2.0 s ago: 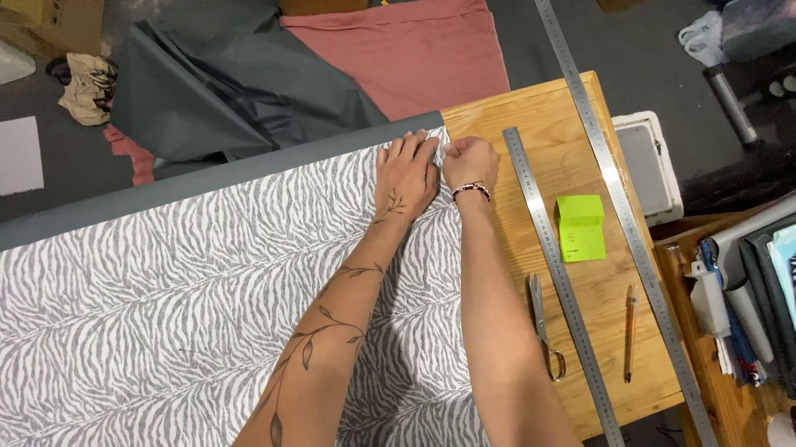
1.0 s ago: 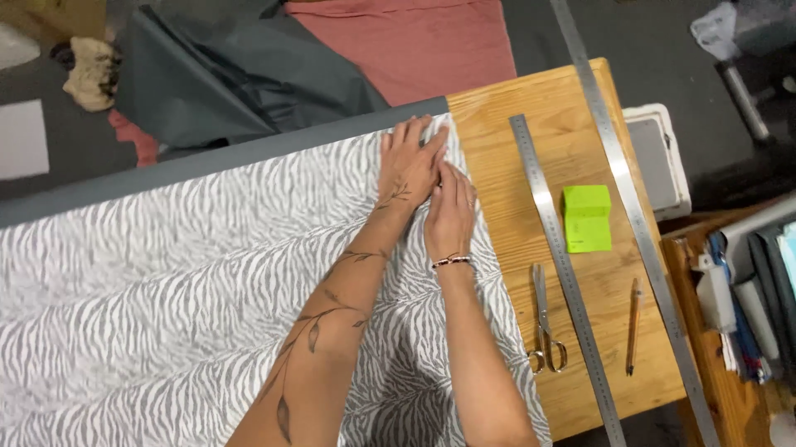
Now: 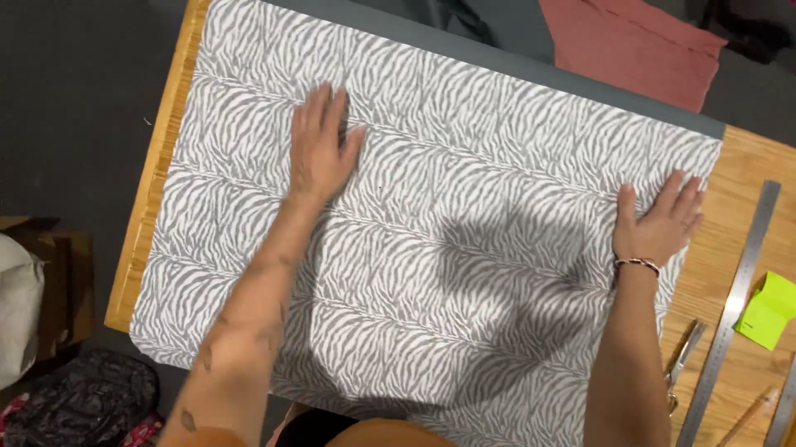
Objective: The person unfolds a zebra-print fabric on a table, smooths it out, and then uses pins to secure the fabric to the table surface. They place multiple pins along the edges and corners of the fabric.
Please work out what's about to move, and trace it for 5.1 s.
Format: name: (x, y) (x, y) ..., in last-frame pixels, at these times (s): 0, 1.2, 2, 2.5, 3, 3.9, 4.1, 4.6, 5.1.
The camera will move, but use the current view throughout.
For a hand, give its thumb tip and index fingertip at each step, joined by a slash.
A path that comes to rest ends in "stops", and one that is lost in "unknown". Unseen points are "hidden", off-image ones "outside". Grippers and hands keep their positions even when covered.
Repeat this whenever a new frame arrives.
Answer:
left hand: (359, 130)/(341, 93) (364, 87)/(365, 52) (368, 78)/(366, 43) (368, 80)/(358, 38) (365, 75)/(351, 31) (371, 94)/(354, 34) (369, 93)/(352, 32) (372, 83)/(350, 33) (376, 74)/(358, 38)
right hand: (626, 189)/(681, 173) (375, 187)/(377, 181) (403, 158)/(404, 155) (383, 40)/(385, 34) (389, 50)/(394, 53) stops

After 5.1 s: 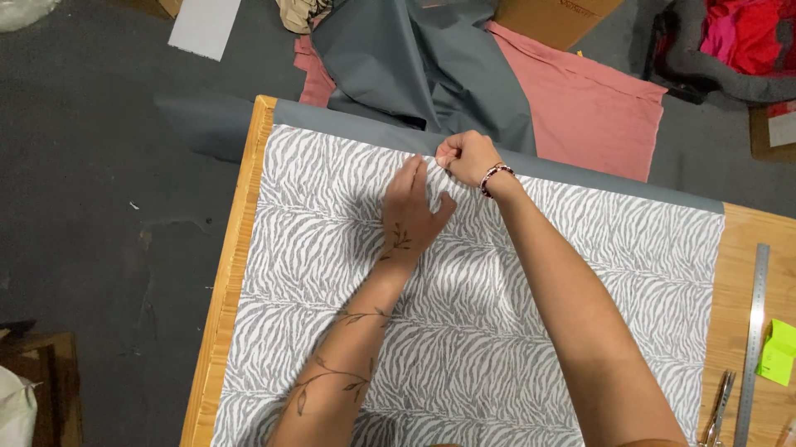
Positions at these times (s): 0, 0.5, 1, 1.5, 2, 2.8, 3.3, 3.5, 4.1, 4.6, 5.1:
zebra-print fabric: (470, 327) (475, 325) (474, 327) (476, 327) (474, 327) (488, 314) stops
left hand: (443, 191)/(425, 162) (431, 192)/(425, 165) (426, 195)/(423, 166) (428, 193)/(425, 166) (426, 191)/(426, 166) (453, 198)/(443, 161) (461, 202)/(450, 161) (481, 203)/(461, 165) (642, 249)/(649, 211) (651, 256)/(655, 218) (663, 278)/(670, 247)
right hand: (440, 163)/(437, 160) (440, 167)/(436, 161) (445, 169)/(441, 164) (444, 170)/(442, 150) (436, 170)/(441, 152) (462, 166)/(472, 151) (571, 226)/(609, 199) (632, 233)/(670, 211) (674, 237)/(714, 218) (752, 377)/(758, 371) outside

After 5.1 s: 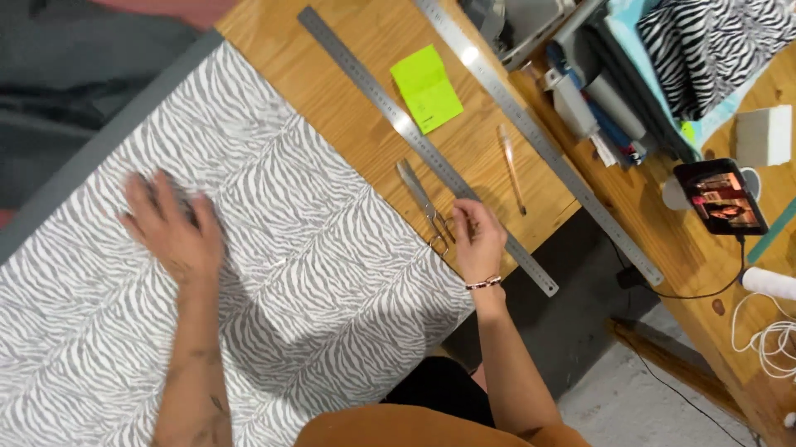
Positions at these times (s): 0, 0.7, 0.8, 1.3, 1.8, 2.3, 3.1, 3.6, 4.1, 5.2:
zebra-print fabric: (162, 323) (162, 323) (162, 323) (162, 323) (162, 323) (162, 323) (162, 323) (162, 323) (176, 368) (170, 371)
clear plastic pin box: (572, 107) (574, 94) (563, 100) (383, 269) (306, 312) (274, 341) (257, 342) stops
translucent pin box lid: hidden hidden hidden (390, 246) (323, 257) (349, 234) stops
left hand: (202, 195)/(163, 171) (342, 280)/(325, 251) (349, 284)/(336, 257) (390, 287)/(368, 256) (294, 335)/(281, 318) (259, 373)/(246, 351) (117, 227)/(71, 223) (108, 216)/(63, 215) (109, 217)/(59, 217) (109, 224)/(66, 212)
right hand: (456, 208)/(453, 203) (554, 133)/(600, 106) (553, 133)/(589, 106) (377, 282)/(391, 256) (326, 295)/(323, 271) (294, 266)/(297, 253) (118, 194)/(119, 190) (108, 180)/(103, 177) (107, 175)/(110, 176) (118, 175)/(114, 175)

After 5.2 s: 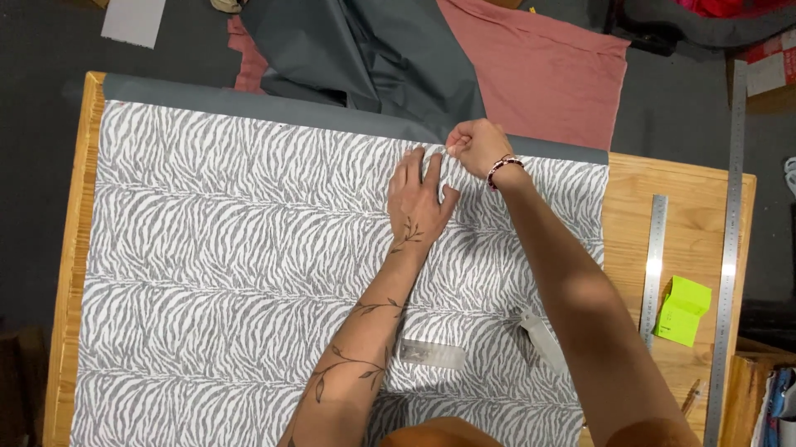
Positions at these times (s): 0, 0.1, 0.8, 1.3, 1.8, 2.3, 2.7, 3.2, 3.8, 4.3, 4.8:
left hand: (445, 184)/(437, 155) (443, 185)/(438, 155) (443, 187)/(439, 155) (444, 191)/(438, 154) (446, 184)/(430, 149) (436, 180)/(426, 148) (430, 182)/(426, 156) (445, 184)/(436, 153) (442, 186)/(439, 152) (467, 205)/(464, 158) (402, 316)/(382, 275)
right hand: (453, 153)/(450, 150) (452, 154)/(448, 151) (460, 157)/(454, 148) (453, 157)/(453, 140) (451, 152)/(449, 146) (463, 156)/(461, 148) (460, 150)/(457, 148) (453, 149)/(454, 151) (446, 151)/(449, 134) (476, 198)/(502, 166) (529, 199)/(579, 167)

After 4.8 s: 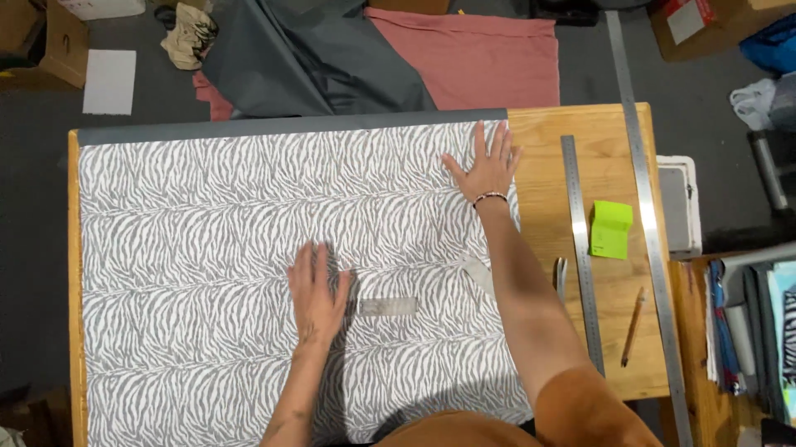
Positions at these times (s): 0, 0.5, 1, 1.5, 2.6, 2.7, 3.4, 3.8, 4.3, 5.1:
zebra-print fabric: (302, 283) (302, 283) (302, 283) (302, 283) (302, 283) (302, 283) (302, 283) (302, 283) (306, 269) (307, 313)
dark grey backing fabric: (295, 124) (295, 124) (295, 124) (295, 124) (295, 124) (295, 124) (295, 124) (295, 124) (279, 140) outside
clear plastic pin box: (387, 305) (387, 305) (384, 321) (371, 351) (358, 358) (359, 357) (369, 346) (348, 333) (338, 330) (338, 330)
left hand: (348, 274)/(326, 243) (343, 336)/(325, 299) (349, 381)/(337, 337) (363, 360)/(373, 342) (356, 366)/(363, 342) (357, 364)/(363, 340) (364, 357)/(373, 333) (343, 351)/(349, 320) (317, 315)/(310, 286) (318, 325)/(308, 293)
right hand: (443, 160)/(480, 125) (417, 259)/(437, 230) (392, 340)/(394, 319) (386, 359)/(392, 336) (374, 360)/(370, 355) (374, 362)/(371, 357) (386, 355)/(393, 345) (401, 353)/(404, 343) (409, 344)/(414, 337) (418, 336)/(422, 327)

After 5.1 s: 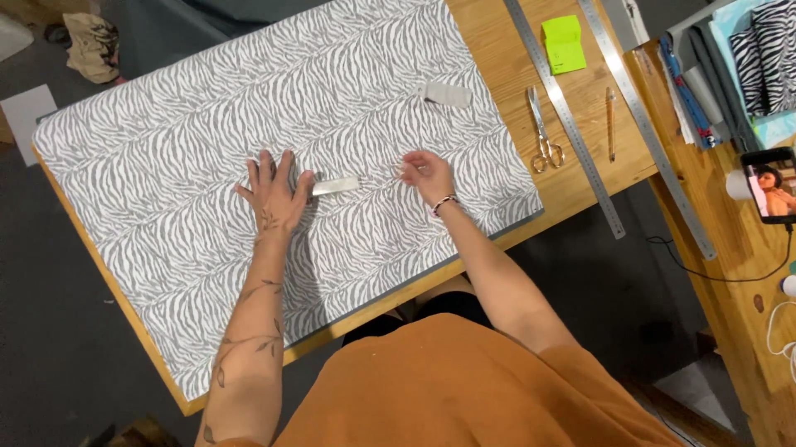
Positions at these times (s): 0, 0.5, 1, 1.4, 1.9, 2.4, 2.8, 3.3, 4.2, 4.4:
zebra-print fabric: (296, 174) (329, 220) (329, 220) (329, 220) (329, 220) (329, 220) (329, 220) (329, 220) (329, 224) (328, 226)
dark grey backing fabric: (417, 277) (448, 333) stops
left hand: (308, 172)/(288, 154) (414, 260)/(407, 239) (465, 261)/(456, 238) (495, 264)/(475, 234) (475, 274)/(449, 254) (471, 279)/(449, 259) (464, 278)/(445, 262) (460, 279)/(446, 261) (452, 283)/(441, 266) (451, 283)/(442, 266)
right hand: (404, 166)/(405, 158) (480, 208)/(476, 201) (526, 217)/(520, 213) (529, 229)/(528, 229) (515, 219)/(516, 218) (456, 252)/(456, 247) (458, 253)/(458, 249) (453, 252)/(455, 250) (451, 252)/(451, 250) (450, 255)/(449, 253)

